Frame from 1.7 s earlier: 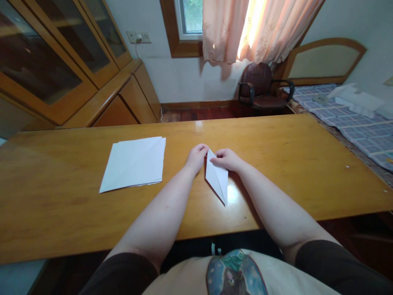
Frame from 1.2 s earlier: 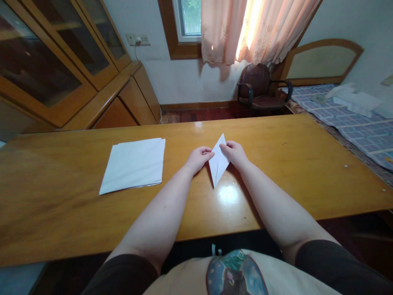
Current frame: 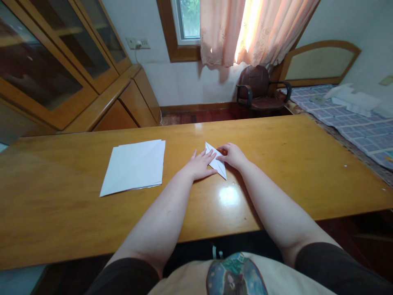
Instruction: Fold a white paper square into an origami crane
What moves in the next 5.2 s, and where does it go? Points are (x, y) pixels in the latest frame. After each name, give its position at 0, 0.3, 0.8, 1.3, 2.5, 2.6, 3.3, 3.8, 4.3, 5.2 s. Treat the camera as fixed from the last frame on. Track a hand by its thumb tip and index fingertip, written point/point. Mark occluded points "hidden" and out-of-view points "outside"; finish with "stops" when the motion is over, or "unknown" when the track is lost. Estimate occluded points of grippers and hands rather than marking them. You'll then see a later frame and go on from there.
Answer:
left hand: (217, 171)/(218, 154) (214, 168)/(211, 159) (213, 171)/(215, 166) (215, 168)/(213, 169) (211, 165)/(209, 169) (213, 164)/(209, 167) (209, 164)/(210, 161) (210, 169)/(208, 169) (209, 164)/(208, 167) (212, 164)/(210, 167)
right hand: (217, 157)/(217, 150) (214, 165)/(212, 162) (221, 166)/(220, 166) (222, 165)/(222, 167) (227, 166)/(228, 167) (228, 166)/(228, 167) (222, 165)/(224, 167) (219, 169)/(220, 170) (216, 164)/(218, 167) (223, 164)/(226, 166)

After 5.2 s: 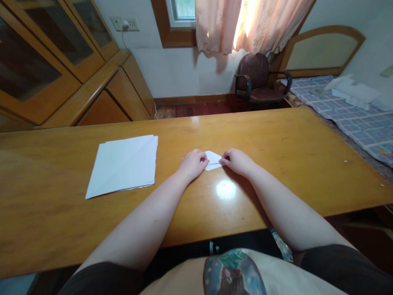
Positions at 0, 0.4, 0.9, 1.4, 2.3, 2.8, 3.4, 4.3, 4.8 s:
left hand: (208, 160)/(206, 164) (207, 161)/(205, 164) (207, 161)/(205, 164) (207, 161)/(205, 163) (207, 161)/(205, 163) (206, 159)/(205, 162) (206, 161)/(204, 161) (217, 178)/(215, 164) (218, 179)/(215, 163)

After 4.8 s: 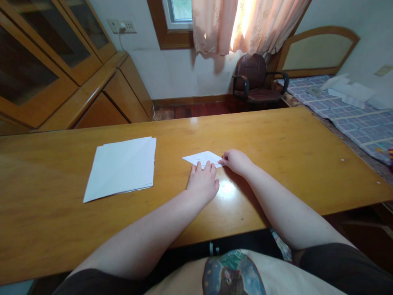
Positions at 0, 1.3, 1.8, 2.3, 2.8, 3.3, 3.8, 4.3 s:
left hand: (218, 180)/(214, 164) (221, 179)/(219, 164) (220, 177)/(220, 163) stops
right hand: (218, 162)/(223, 162) (231, 162)/(236, 162) (229, 163)/(231, 163) (231, 163)/(229, 165) (233, 160)/(233, 161) (232, 163)/(231, 164) stops

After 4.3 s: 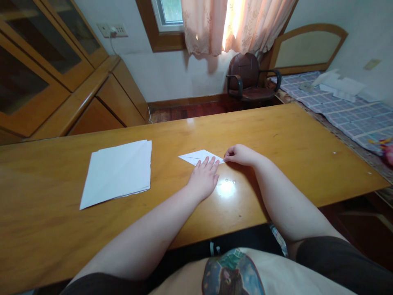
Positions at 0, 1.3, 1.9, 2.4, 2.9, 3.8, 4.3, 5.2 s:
left hand: (218, 175)/(219, 161) (218, 174)/(220, 161) (218, 175)/(218, 161) (218, 177)/(211, 159) (219, 178)/(213, 159) (201, 157)/(200, 159) (202, 158)/(200, 158) (204, 164)/(205, 158)
right hand: (226, 160)/(226, 161) (227, 161)/(227, 158) (224, 161)/(226, 157) (224, 161)/(226, 158) (222, 161)/(224, 159) (217, 159)/(219, 159) (213, 159)/(219, 160) (220, 161)/(221, 158)

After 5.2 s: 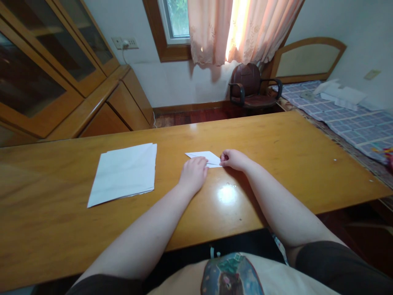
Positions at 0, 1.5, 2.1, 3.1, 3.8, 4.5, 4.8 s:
left hand: (206, 167)/(207, 161) (216, 177)/(208, 160) unknown
right hand: (221, 165)/(223, 162) (212, 164)/(211, 164) (224, 164)/(221, 166) (226, 159)/(224, 159) (220, 164)/(219, 163) (220, 164)/(219, 163) (218, 162)/(216, 161)

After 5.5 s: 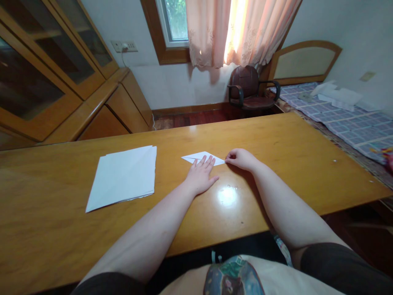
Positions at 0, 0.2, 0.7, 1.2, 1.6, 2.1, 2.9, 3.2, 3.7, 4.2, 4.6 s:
folded white origami paper: (204, 159) (205, 159) (205, 160) (211, 163) (210, 163) (213, 161) (212, 163) stops
right hand: (227, 161)/(227, 162) (227, 162)/(228, 163) (229, 162)/(227, 161) (223, 159)/(214, 160) (221, 163)/(214, 162) (217, 169)/(215, 167) (215, 168)/(215, 169) (217, 176)/(216, 172) (214, 165)/(216, 168) (216, 164)/(219, 166) (216, 163)/(218, 166)

